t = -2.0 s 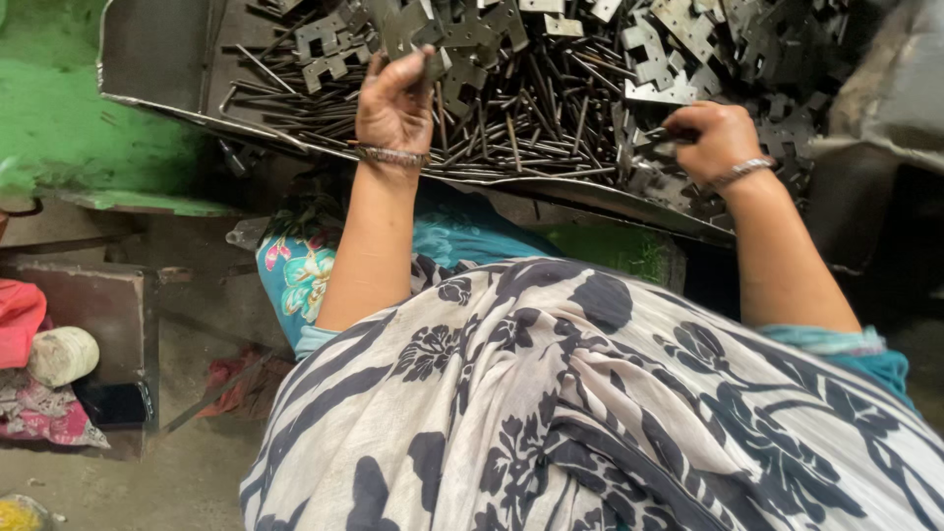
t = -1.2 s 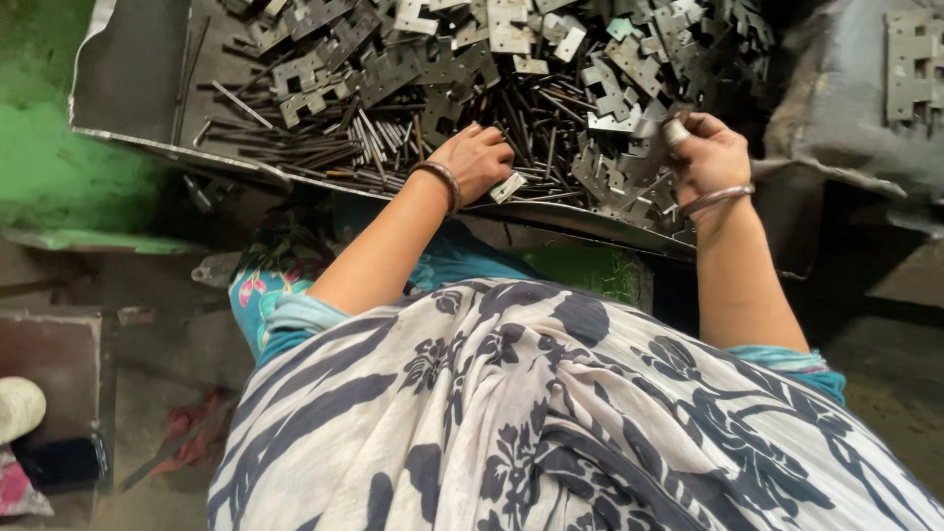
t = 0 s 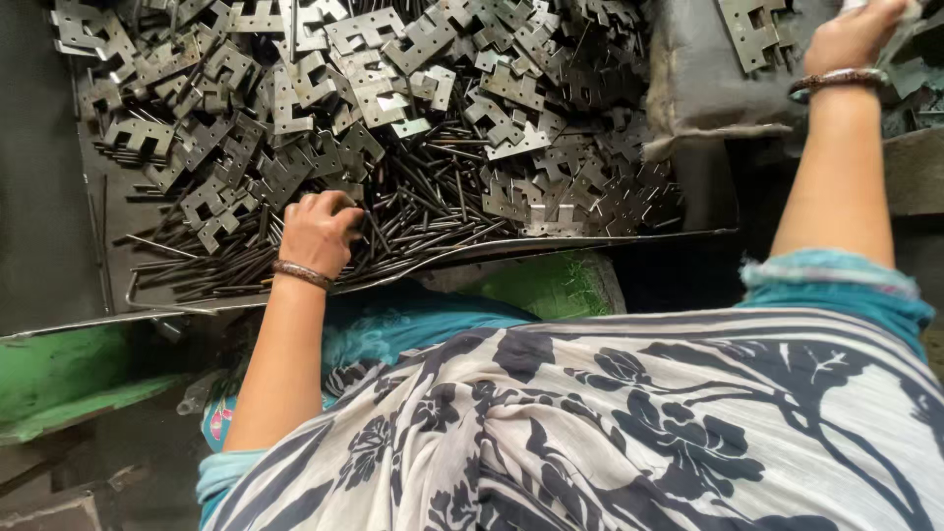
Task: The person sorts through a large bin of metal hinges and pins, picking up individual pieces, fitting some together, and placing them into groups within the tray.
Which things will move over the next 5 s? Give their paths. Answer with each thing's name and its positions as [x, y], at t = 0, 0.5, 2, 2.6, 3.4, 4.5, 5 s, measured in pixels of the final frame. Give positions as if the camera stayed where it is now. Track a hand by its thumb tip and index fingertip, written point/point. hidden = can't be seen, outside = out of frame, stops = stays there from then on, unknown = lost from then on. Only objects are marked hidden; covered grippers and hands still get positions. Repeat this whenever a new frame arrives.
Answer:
notched steel hinge leaf: hidden [683, 85] [463, 187] hidden hidden hidden hidden
notched steel hinge leaf: hidden hidden hidden hidden [394, 190] [462, 182] hidden
notched steel hinge leaf: hidden hidden hidden hidden [527, 152] [474, 167] [823, 46]
left hand: [352, 234]/[355, 213] [344, 244]/[346, 230] [424, 173]/[454, 178] [384, 172]/[380, 168] [394, 204]/[384, 189] [411, 182]/[411, 174] [323, 188]/[306, 189]
right hand: [865, 3]/outside [691, 76]/[690, 58] [473, 205]/[453, 171] [700, 89]/[698, 48] [555, 165]/[559, 163] [499, 181]/[483, 143] [841, 47]/[833, 31]

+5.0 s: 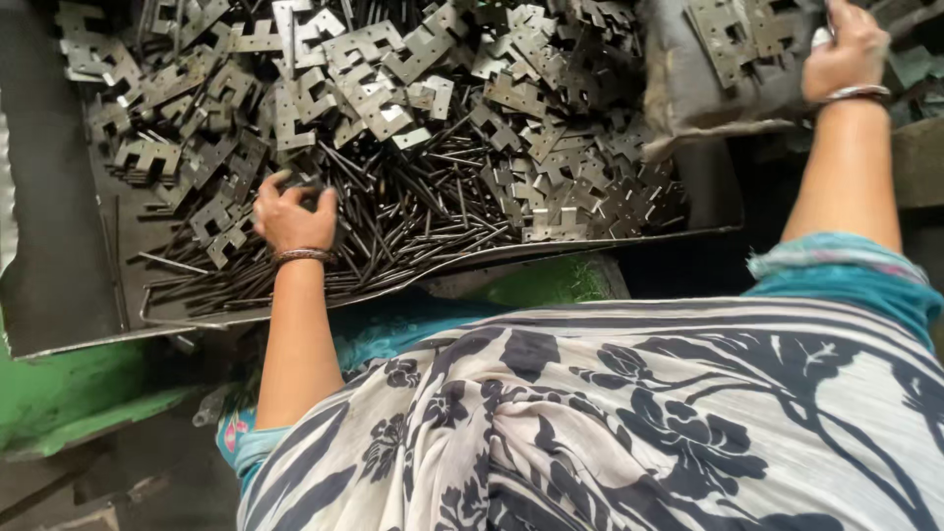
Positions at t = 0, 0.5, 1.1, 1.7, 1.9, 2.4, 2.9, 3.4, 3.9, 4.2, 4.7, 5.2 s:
notched steel hinge leaf: [299, 189] [270, 213] [437, 236] [385, 187] [418, 223] [572, 133] hidden hidden hidden hidden hidden hidden
notched steel hinge leaf: hidden [473, 142] [554, 120] [563, 141] [473, 177] [578, 126] hidden hidden hidden hidden hidden hidden
notched steel hinge leaf: hidden hidden hidden hidden hidden [313, 195] [337, 229] [370, 250] [378, 241] [377, 229] [307, 231] [377, 247]
notched steel hinge leaf: hidden hidden hidden hidden hidden hidden hidden [484, 108] [524, 132] [556, 150] [543, 152] [387, 250]
steel hinge pin: hidden hidden hidden hidden hidden hidden hidden hidden hidden [402, 235] [373, 232] hidden
left hand: [329, 192]/[312, 194] [291, 201]/[298, 187] [417, 238]/[418, 239] [420, 203]/[420, 189] [416, 199]/[429, 183] [347, 204]/[303, 187] [350, 238]/[331, 223] [364, 253]/[365, 243] [371, 268]/[367, 252] [380, 250]/[359, 241] [350, 240]/[340, 236] [340, 229]/[378, 215]
right hand: [845, 30]/[836, 15] [498, 155]/[473, 118] [545, 117]/[545, 109] [555, 134]/[549, 107] [491, 191]/[479, 133] [594, 153]/[589, 105] [760, 9]/outside [500, 120]/[481, 81] [527, 129]/[527, 112] [567, 127]/[573, 116] [558, 167]/[551, 145] [424, 251]/[391, 221]

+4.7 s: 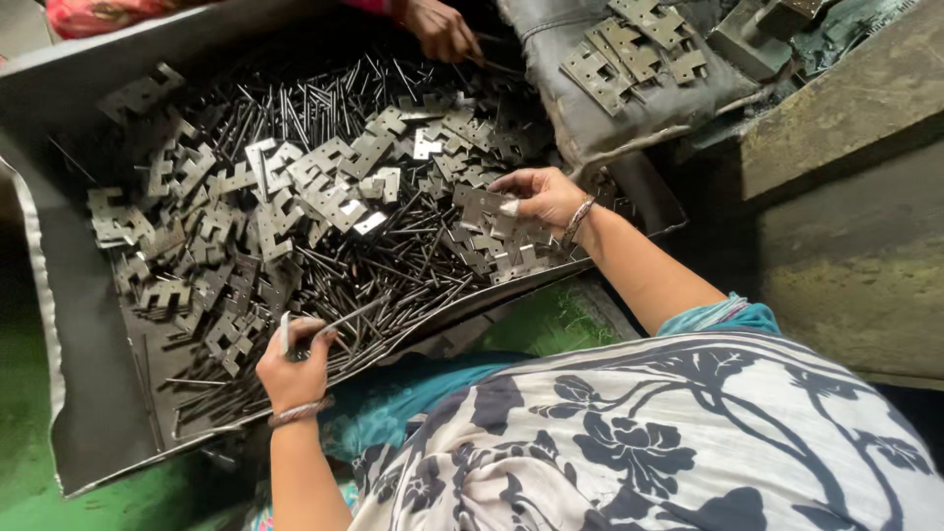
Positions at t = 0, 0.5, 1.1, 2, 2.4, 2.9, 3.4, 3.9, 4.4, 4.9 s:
notched steel hinge leaf: [286, 333] [353, 332] outside hidden hidden hidden hidden hidden hidden hidden
notched steel hinge leaf: [485, 205] [362, 332] outside hidden hidden hidden hidden hidden hidden hidden
left hand: [327, 331]/[318, 329] [316, 323]/[348, 301] [233, 429]/[247, 403] [245, 497]/[255, 477] [279, 432]/[282, 418] [299, 374]/[305, 367] [274, 400]/[282, 390] [251, 482]/[259, 465] [246, 485]/[253, 466] [243, 490]/[247, 473]
right hand: [503, 215]/[492, 197] [397, 324]/[359, 306] [557, 32]/[547, 16] [503, 226]/[489, 209] [458, 208]/[454, 193] [392, 285]/[368, 271] [449, 259]/[409, 244] [557, 249]/[507, 234] [565, 253]/[519, 232] [557, 263]/[518, 237]

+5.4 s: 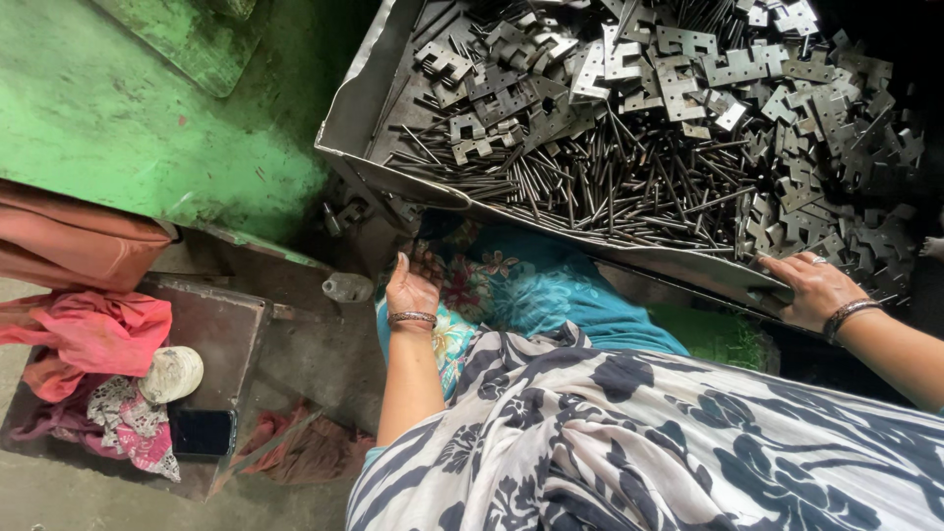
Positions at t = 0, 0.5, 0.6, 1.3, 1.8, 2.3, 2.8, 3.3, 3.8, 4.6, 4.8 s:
left hand: [402, 253]/[411, 245] [401, 251]/[411, 242] [402, 251]/[411, 242] [391, 258]/[408, 253] [390, 259]/[403, 251] [390, 257]/[402, 250] [390, 257]/[402, 250] [392, 241]/[398, 236] [387, 244]/[391, 238] [461, 183]/[454, 160] [462, 160]/[449, 137]
right hand: [784, 307]/[762, 253] [776, 308]/[761, 256] [775, 305]/[762, 254] [757, 317]/[750, 271] [755, 317]/[744, 268] [755, 313]/[745, 265] [755, 313]/[740, 263] [752, 273]/[747, 233] [749, 270]/[746, 235] [744, 294]/[790, 242] [745, 291]/[768, 258]

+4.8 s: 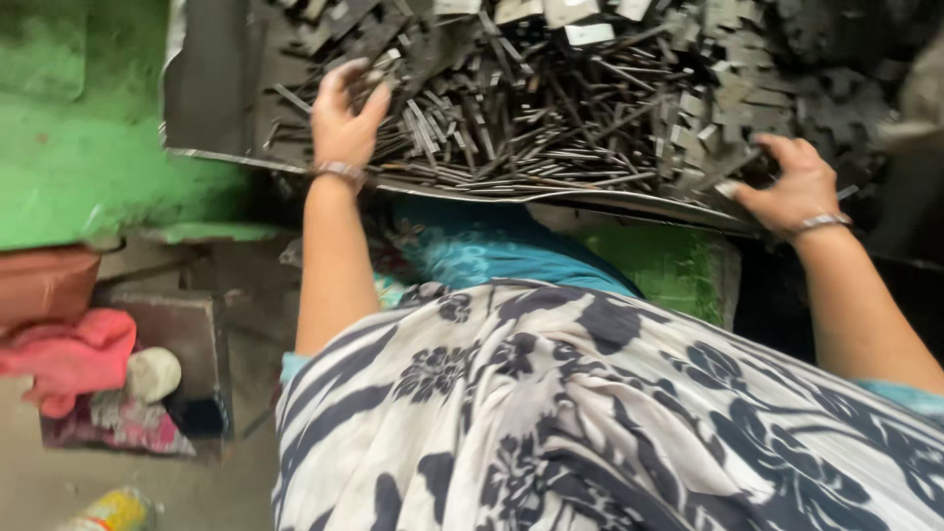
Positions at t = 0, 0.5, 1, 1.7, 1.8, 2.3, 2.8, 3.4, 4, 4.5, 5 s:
notched steel hinge leaf: hidden [459, 42] [461, 47] [523, 136] [524, 140] [524, 144] [524, 144] [520, 127] [518, 115] [518, 95] [547, 97]
notched steel hinge leaf: [723, 171] [715, 195] [715, 185] [713, 140] [726, 102] [392, 94] [534, 119] [509, 136] hidden hidden hidden
notched steel hinge leaf: hidden hidden hidden hidden hidden [619, 118] [691, 93] [698, 104] hidden hidden hidden
notched steel hinge leaf: hidden hidden hidden hidden hidden hidden hidden hidden hidden [730, 89] [737, 65]
left hand: [387, 91]/[367, 64] [469, 85]/[428, 24] [468, 77]/[439, 35] [523, 142]/[497, 110] [514, 152]/[496, 114] [379, 100]/[389, 70] [533, 123]/[534, 114] [538, 152]/[533, 75] [534, 133]/[495, 95] [521, 108]/[510, 99] [543, 95]/[537, 84]
right hand: [732, 192]/[757, 150] [719, 208]/[725, 183] [720, 195]/[726, 169] [734, 130]/[739, 107] [745, 103]/[748, 82] [659, 119]/[627, 102] [688, 120]/[698, 80] [667, 151]/[695, 103] unknown

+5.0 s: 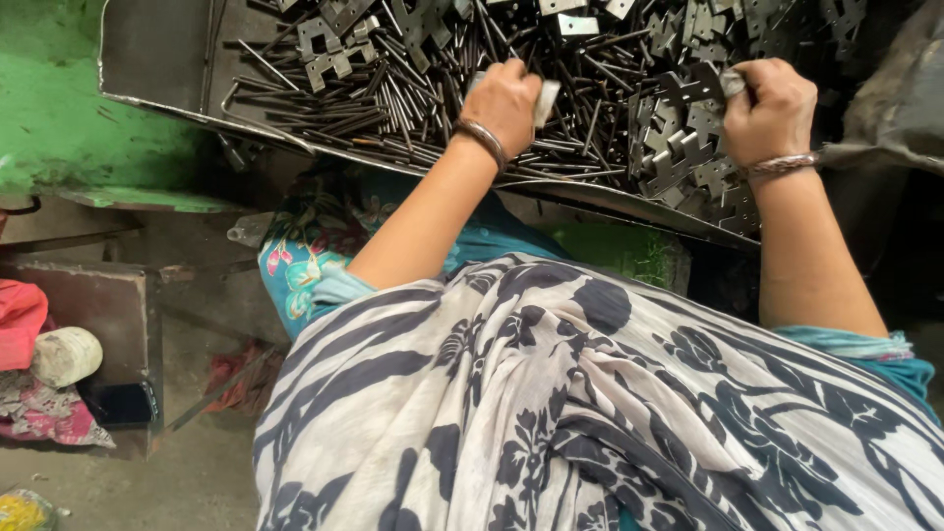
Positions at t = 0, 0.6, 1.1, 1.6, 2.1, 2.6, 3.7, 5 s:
notched steel hinge leaf: [540, 100] [487, 75] [796, 50] hidden hidden hidden hidden hidden
notched steel hinge leaf: [714, 86] [730, 63] [802, 43] hidden hidden hidden hidden hidden
notched steel hinge leaf: hidden hidden outside [600, 25] [492, 53] [587, 135] hidden hidden
notched steel hinge leaf: hidden hidden hidden hidden [719, 149] [797, 136] hidden hidden
notched steel hinge leaf: hidden hidden hidden hidden hidden hidden outside [576, 44]
left hand: [535, 98]/[530, 86] [488, 40]/[500, 26] [660, 34]/outside [586, 53]/[581, 27] outside [555, 138]/[574, 123] [556, 48]/[574, 18] [627, 69]/[635, 70]
right hand: [744, 86]/[740, 85] [722, 84]/[767, 3] [799, 67]/[806, 30] [801, 129]/[785, 97] [711, 157]/[717, 138] [817, 100]/[800, 87] [941, 62]/outside [777, 116]/[793, 60]

